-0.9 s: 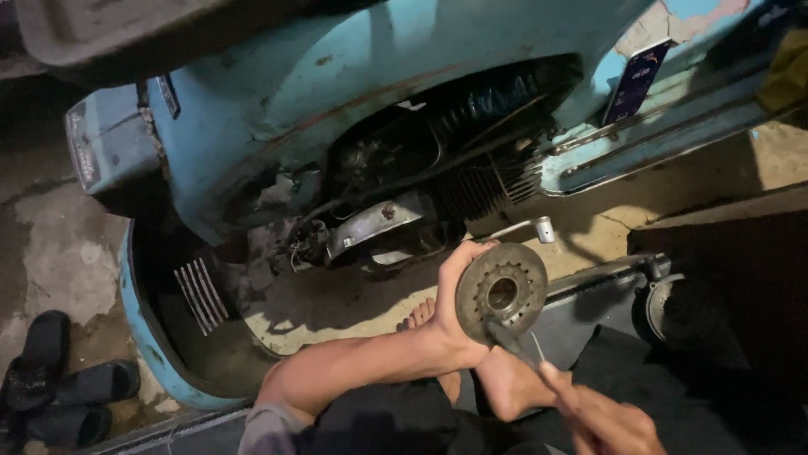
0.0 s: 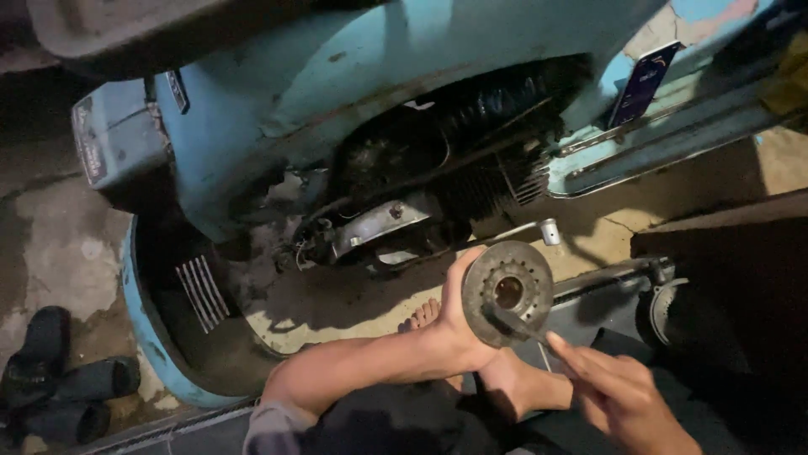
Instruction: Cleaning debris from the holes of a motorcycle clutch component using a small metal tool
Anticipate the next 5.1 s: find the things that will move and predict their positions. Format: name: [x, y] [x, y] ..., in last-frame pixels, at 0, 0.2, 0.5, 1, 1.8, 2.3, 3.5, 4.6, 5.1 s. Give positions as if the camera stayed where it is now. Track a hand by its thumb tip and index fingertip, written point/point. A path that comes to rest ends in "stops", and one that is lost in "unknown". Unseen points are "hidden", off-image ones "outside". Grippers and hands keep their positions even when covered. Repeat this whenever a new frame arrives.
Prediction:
round metal clutch plate with holes: [508, 293] [505, 288] [504, 287] [497, 288] [486, 277] [486, 281] [494, 288] [522, 308] [527, 317]
small dark wire brush: [535, 337] [533, 325] [564, 315] [549, 339] [529, 347] [522, 357] [575, 305] [547, 341] [550, 357]
left hand: [487, 251]/[504, 263] [486, 252]/[505, 260] [482, 246]/[496, 260] [474, 249]/[498, 257] [475, 248]/[499, 258] [482, 249]/[504, 259] [493, 257]/[514, 267] [511, 264]/[529, 276] [523, 273]/[533, 288]
right hand: [580, 386]/[553, 340] [573, 375]/[551, 335] [609, 381]/[589, 327] [593, 402]/[573, 351] [569, 396]/[559, 380] [558, 400]/[540, 367] [622, 370]/[599, 315] [574, 352]/[560, 360] [570, 366]/[566, 376]

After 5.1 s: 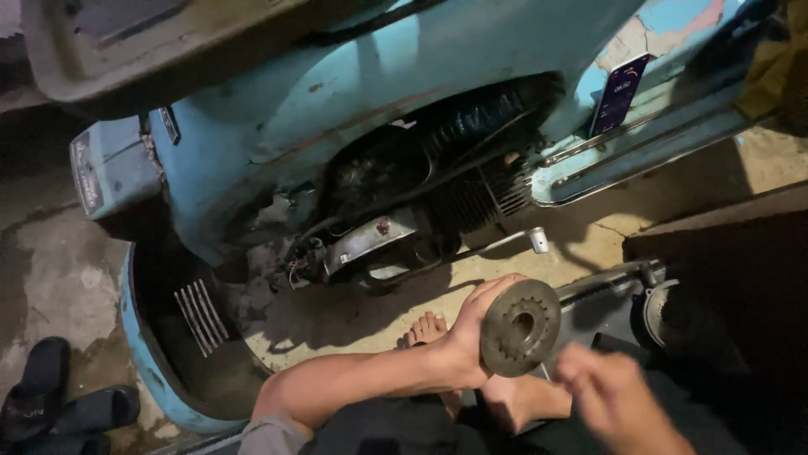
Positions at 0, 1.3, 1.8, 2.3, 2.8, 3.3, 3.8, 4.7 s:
round metal clutch plate with holes: [520, 327] [508, 326] [494, 301] [487, 298] stops
small dark wire brush: [547, 367] [543, 372] [563, 365] [529, 369] [557, 345] [563, 340] [570, 339] [562, 333]
left hand: [515, 284]/[525, 298] [508, 281]/[523, 286] [507, 276]/[521, 286] [497, 270]/[509, 280] [489, 273]/[502, 286] [489, 272]/[502, 285] [488, 270]/[501, 285] [476, 264]/[488, 281]
right hand: [566, 375]/[563, 385] [566, 389]/[562, 399] [593, 391]/[587, 401] [564, 416]/[554, 381] [591, 395]/[583, 355] [603, 391]/[583, 349] [608, 398]/[594, 353] [596, 388]/[587, 345]

